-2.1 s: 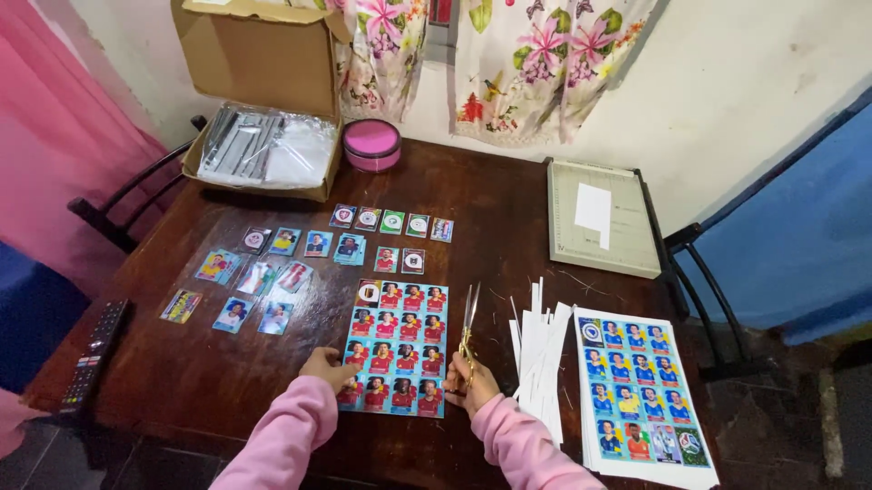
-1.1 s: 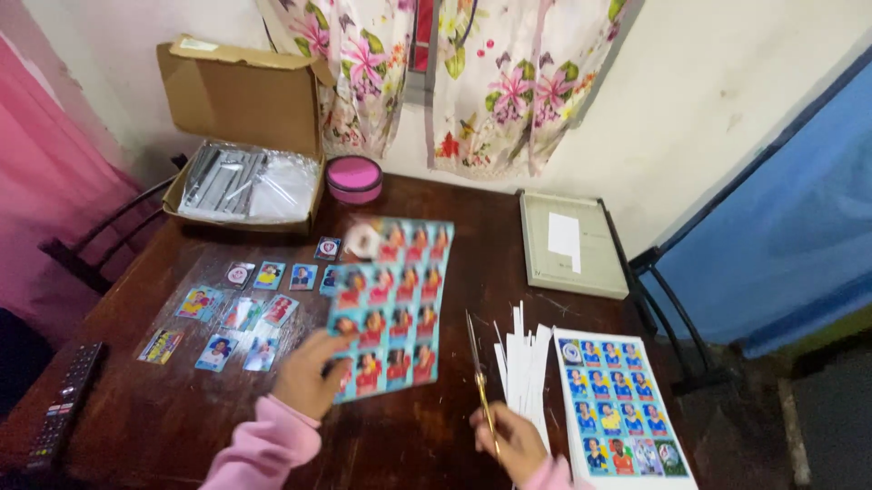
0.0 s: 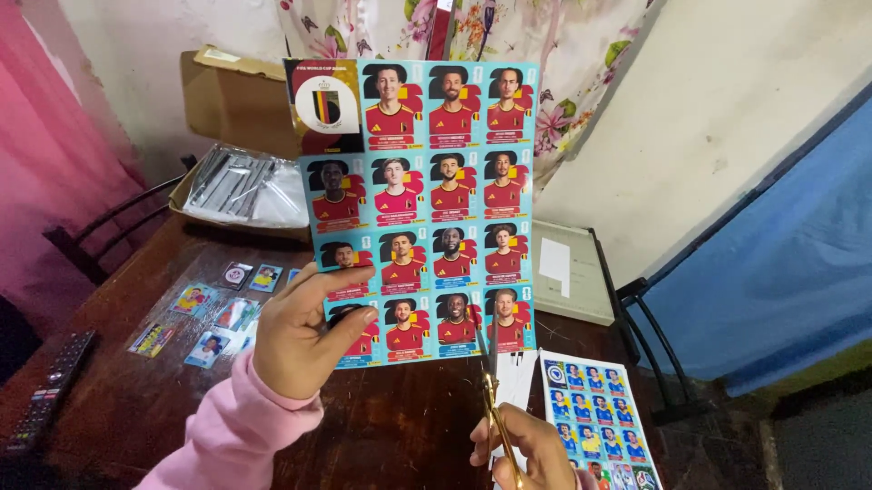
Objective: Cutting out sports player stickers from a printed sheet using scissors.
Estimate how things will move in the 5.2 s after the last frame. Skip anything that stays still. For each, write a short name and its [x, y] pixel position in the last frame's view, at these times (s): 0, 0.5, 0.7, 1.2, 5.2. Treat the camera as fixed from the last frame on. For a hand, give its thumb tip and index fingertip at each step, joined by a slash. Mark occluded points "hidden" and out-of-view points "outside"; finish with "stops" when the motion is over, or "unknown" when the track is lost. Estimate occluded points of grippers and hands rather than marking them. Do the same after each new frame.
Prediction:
red-jersey player sticker sheet: [420, 218] [418, 221] [417, 221] [420, 222] [372, 316]
gold-handled scissors: [489, 385] [487, 383] [488, 384] [489, 386] [457, 393]
left hand: [372, 315]/[368, 269] [368, 316]/[363, 272] [366, 318]/[361, 272] [369, 322]/[362, 275] [333, 392]/[324, 362]
right hand: [506, 455]/[481, 442] [504, 455]/[480, 440] [503, 454]/[480, 439] [506, 455]/[482, 440] [474, 444]/[487, 457]

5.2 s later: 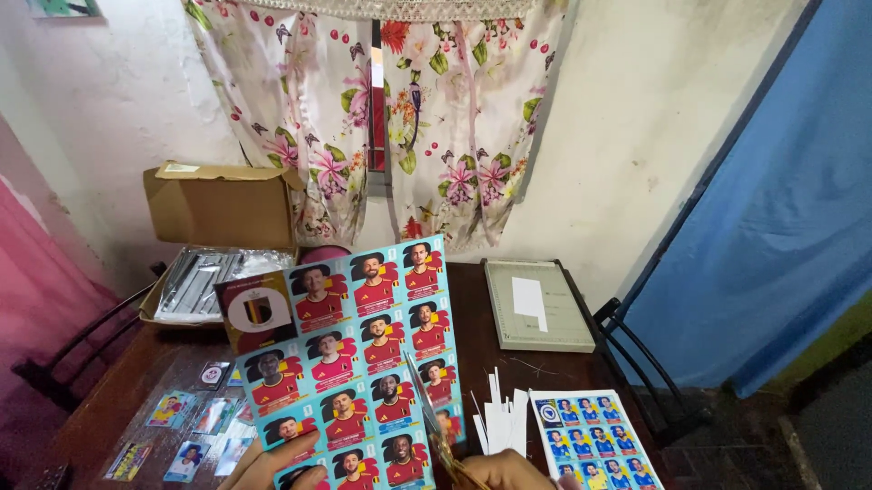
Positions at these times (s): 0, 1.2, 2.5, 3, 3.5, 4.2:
red-jersey player sticker sheet: [349, 381] [350, 397] [358, 412] [370, 417] [383, 422] [387, 425]
gold-handled scissors: [439, 441] [448, 459] [446, 441] [450, 434] [453, 429] [459, 426]
strip of red-jersey player stickers: hidden hidden [454, 378] [458, 371] [462, 363] [465, 361]
left hand: [320, 467]/[308, 438] outside/[325, 459] [327, 477]/[330, 452] unknown
right hand: [461, 489]/outside outside [435, 479]/[454, 476] [440, 463]/[435, 457] [438, 455]/[431, 437] [443, 447]/[436, 431]

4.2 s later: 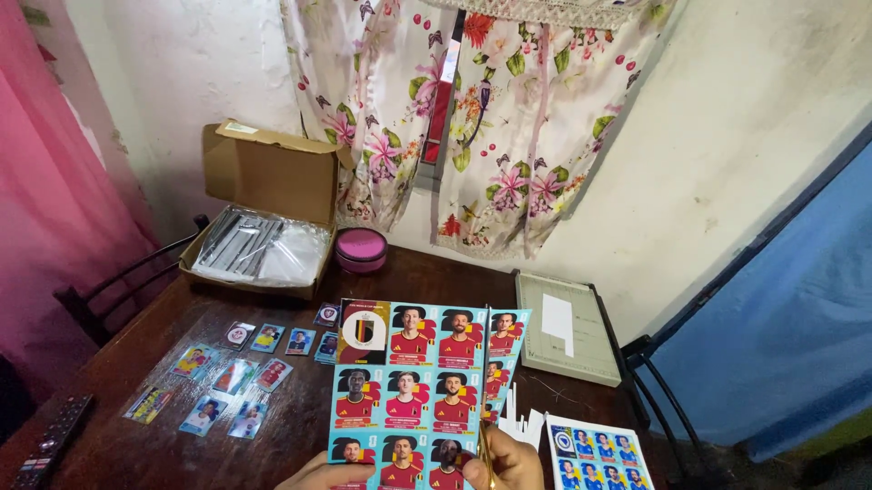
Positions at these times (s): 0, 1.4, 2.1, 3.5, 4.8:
red-jersey player sticker sheet: [405, 419] [408, 401] [448, 427] [463, 428] [454, 432]
gold-handled scissors: [484, 440] [488, 447] [534, 474] [537, 483] [530, 485]
left hand: outside/[360, 469] [364, 476]/[374, 441] outside/[407, 469] [428, 470]/[447, 409] [425, 467]/[433, 410]
right hand: [467, 458]/[458, 438] [476, 488]/outside outside/[504, 478] outside outside

